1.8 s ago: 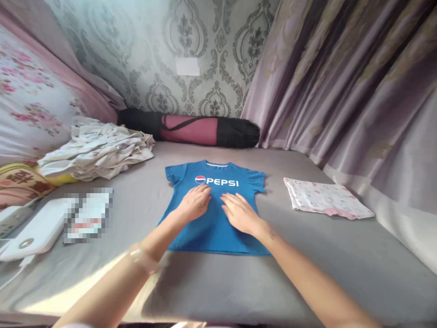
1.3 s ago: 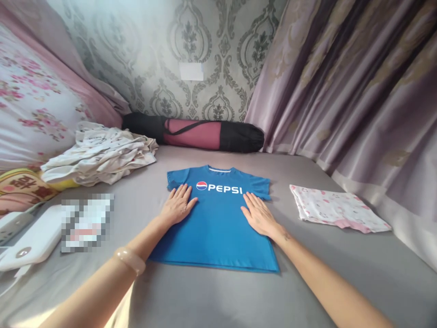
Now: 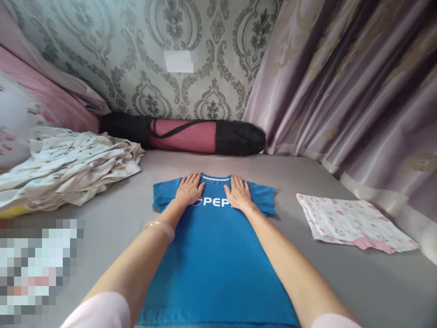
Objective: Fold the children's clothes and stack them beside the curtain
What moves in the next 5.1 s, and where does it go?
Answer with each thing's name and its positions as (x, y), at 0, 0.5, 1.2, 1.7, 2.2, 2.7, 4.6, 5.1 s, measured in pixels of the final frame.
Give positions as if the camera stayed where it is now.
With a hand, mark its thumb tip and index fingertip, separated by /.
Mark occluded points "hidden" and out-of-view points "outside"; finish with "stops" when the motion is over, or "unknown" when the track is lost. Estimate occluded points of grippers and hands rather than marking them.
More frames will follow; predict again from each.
right hand: (226, 185)/(232, 176) (227, 184)/(233, 176) (230, 284)/(222, 251) outside/(236, 296) (289, 319)/(276, 286) (261, 305)/(259, 265) (263, 323)/(245, 295) (268, 319)/(250, 296)

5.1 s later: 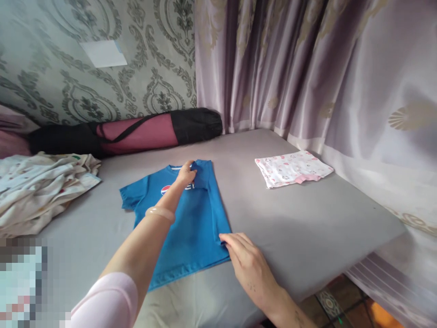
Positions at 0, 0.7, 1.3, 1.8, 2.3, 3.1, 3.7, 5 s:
blue Pepsi T-shirt: (186, 219) (175, 215) (174, 221) (165, 222) (165, 222) (165, 222) (165, 222) (170, 227)
left hand: (199, 171)/(195, 162) (215, 225)/(204, 229) (214, 244)/(212, 252) (210, 245)/(216, 233) (228, 250)/(231, 226) (224, 246)/(218, 224) (190, 224)/(195, 216) (129, 250)/(131, 249)
right hand: (232, 246)/(217, 238) (227, 201)/(219, 203) (213, 195)/(209, 193) (202, 194)/(201, 187) (195, 171)/(202, 163) (203, 172)/(205, 165) (199, 205)/(202, 189) (187, 196)/(193, 181)

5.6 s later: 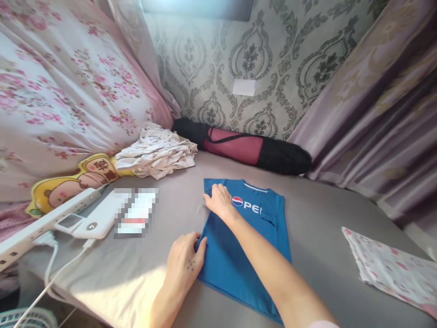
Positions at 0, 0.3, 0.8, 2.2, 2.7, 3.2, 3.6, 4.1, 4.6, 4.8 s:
blue Pepsi T-shirt: (242, 241) (243, 237) (257, 248) (254, 240) (257, 243) stops
left hand: (204, 237)/(203, 240) (202, 240)/(204, 240) (231, 265)/(235, 262) (236, 270)/(237, 274) (241, 271)/(238, 275) (241, 270)/(238, 278) (240, 270)/(237, 277) (239, 271)/(237, 276) (247, 290)/(246, 255) (246, 292)/(246, 255)
right hand: (205, 194)/(212, 189) (211, 197)/(208, 192) (248, 207)/(251, 202) (234, 180)/(233, 180) (245, 189)/(249, 195) (252, 191)/(250, 192) (249, 198)/(250, 197) (252, 187)/(249, 184) (237, 191)/(244, 185) (236, 193)/(245, 186)

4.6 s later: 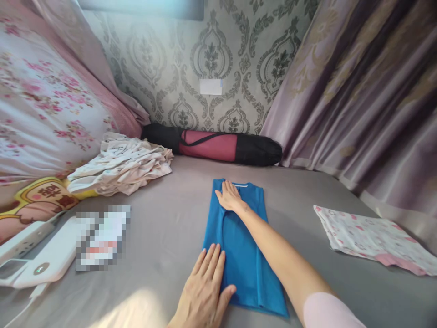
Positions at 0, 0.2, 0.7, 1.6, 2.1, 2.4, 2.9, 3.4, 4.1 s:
left hand: (233, 288)/(228, 254) (233, 291)/(229, 254) (191, 255)/(192, 237) (209, 265)/(215, 254) (214, 268)/(219, 256) (221, 272)/(225, 252) (210, 230)/(214, 218) (231, 221)/(227, 207) (233, 278)/(226, 245)
right hand: (217, 191)/(224, 183) (217, 192)/(225, 184) (208, 192)/(214, 183) (204, 207)/(210, 194) (213, 199)/(217, 188) (220, 195)/(225, 187) (247, 208)/(251, 196) (239, 215)/(244, 203) (255, 267)/(253, 238)

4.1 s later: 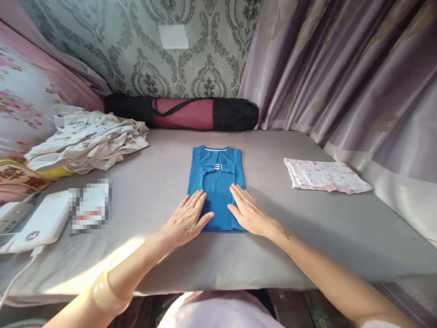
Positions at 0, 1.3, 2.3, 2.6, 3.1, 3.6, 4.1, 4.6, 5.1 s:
blue Pepsi T-shirt: (216, 188) (217, 188) (217, 174) stops
left hand: (211, 215)/(207, 195) (180, 220)/(205, 208) (195, 183)/(192, 178) (194, 183)/(192, 180) (193, 183)/(191, 183) (198, 179)/(194, 185) (193, 181)/(191, 187) (194, 177)/(191, 180) (196, 176)/(191, 175)
right hand: (230, 206)/(229, 187) (253, 223)/(232, 203) (243, 186)/(242, 176) (245, 188)/(242, 181) (246, 188)/(244, 185) (241, 182)/(242, 186) (244, 185)/(245, 186) (235, 184)/(229, 179) (246, 180)/(241, 172)

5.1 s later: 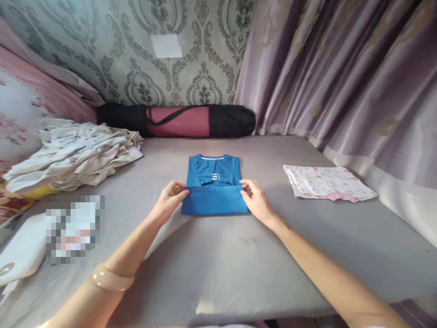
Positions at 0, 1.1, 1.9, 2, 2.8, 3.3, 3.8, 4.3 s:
left hand: (190, 190)/(186, 189) (209, 206)/(208, 190) (209, 208)/(211, 193) (208, 208)/(210, 193) (190, 204)/(185, 195) (186, 209)/(181, 214) (188, 208)/(179, 218) (184, 209)/(179, 210)
right hand: (244, 192)/(239, 183) (226, 207)/(222, 191) (225, 206)/(218, 191) (226, 207)/(219, 192) (248, 193)/(243, 193) (244, 208)/(247, 213) (241, 207)/(245, 213) (245, 206)/(250, 215)

